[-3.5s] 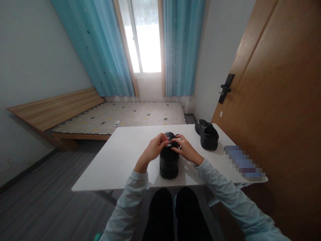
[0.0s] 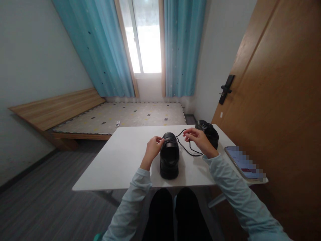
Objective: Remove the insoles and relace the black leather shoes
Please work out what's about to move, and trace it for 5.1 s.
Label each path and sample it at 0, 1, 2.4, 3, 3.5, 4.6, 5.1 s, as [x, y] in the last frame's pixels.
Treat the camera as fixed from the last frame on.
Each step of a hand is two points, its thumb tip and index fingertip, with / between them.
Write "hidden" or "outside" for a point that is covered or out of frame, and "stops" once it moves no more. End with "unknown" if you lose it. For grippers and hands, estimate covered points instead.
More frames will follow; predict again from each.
black shoelace: [184, 147] [158, 130] [112, 142] [143, 149] [139, 148] [119, 147] [114, 149]
left hand: [163, 139]/[162, 140] [155, 131]/[155, 133] [74, 142]/[80, 143] [153, 153]/[147, 139] [135, 137]/[138, 141] [124, 148]/[123, 148] [168, 157]/[173, 159]
right hand: [185, 135]/[184, 134] [175, 148]/[174, 143] [152, 154]/[151, 156] [150, 149]/[150, 148] [164, 150]/[161, 147] [169, 159]/[166, 149] [168, 161]/[168, 146]

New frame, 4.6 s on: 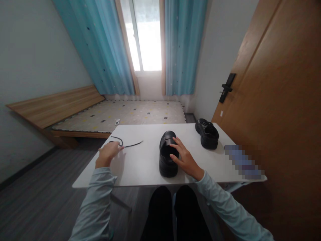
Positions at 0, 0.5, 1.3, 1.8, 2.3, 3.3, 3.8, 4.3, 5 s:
gray insole: hidden hidden hidden hidden hidden [173, 142] [171, 143] [174, 148] [171, 166]
left hand: [126, 145]/[124, 145] [170, 154]/[174, 156] [171, 159]/[171, 159] unknown
right hand: [170, 155]/[168, 146] [169, 158]/[170, 143] [167, 168]/[176, 158] [168, 169]/[177, 159] [168, 167]/[177, 157] [169, 169]/[175, 152] [170, 169]/[174, 153] [180, 141]/[174, 147] [176, 157]/[173, 146]

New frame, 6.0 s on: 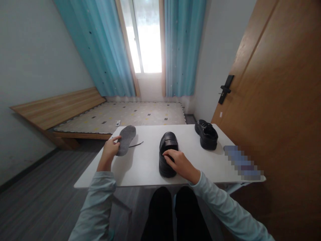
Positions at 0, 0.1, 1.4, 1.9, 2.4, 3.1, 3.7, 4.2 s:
black leather shoe: [169, 154] [169, 154] [168, 152] [156, 144] [121, 137] [118, 141] stops
black leather shoe: [207, 135] [207, 135] [207, 135] [207, 135] [207, 134] [205, 134] [186, 140] [172, 150]
gray insole: [127, 143] [123, 142] [120, 146] [120, 146] hidden hidden hidden hidden
black shoelace: [204, 125] [204, 125] [204, 125] [204, 125] [204, 125] [203, 124] [186, 131] [172, 142]
right hand: [165, 157]/[162, 157] [165, 158]/[162, 159] [179, 166]/[174, 163] [187, 160]/[183, 156] [204, 146]/[202, 138] [207, 139]/[206, 136] [187, 147]/[184, 145] [169, 161]/[167, 159]

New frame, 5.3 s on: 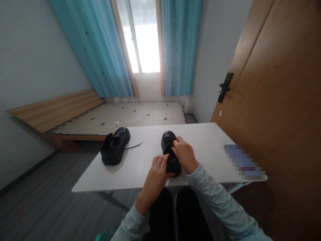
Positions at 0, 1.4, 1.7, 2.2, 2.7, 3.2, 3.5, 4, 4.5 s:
left hand: [170, 172]/[171, 155] [166, 150]/[166, 154] [161, 146]/[159, 156] [167, 150]/[168, 145] [166, 147]/[168, 143] [167, 145]/[168, 142] [162, 142]/[164, 140] [152, 134]/[154, 136] [166, 142]/[165, 143]
right hand: [173, 146]/[174, 147] [174, 146]/[173, 148] [173, 146]/[173, 149] [174, 147]/[170, 144] [172, 145]/[170, 145] [175, 143]/[175, 143] [181, 141]/[183, 142] [176, 144]/[176, 143] [174, 141]/[175, 142]

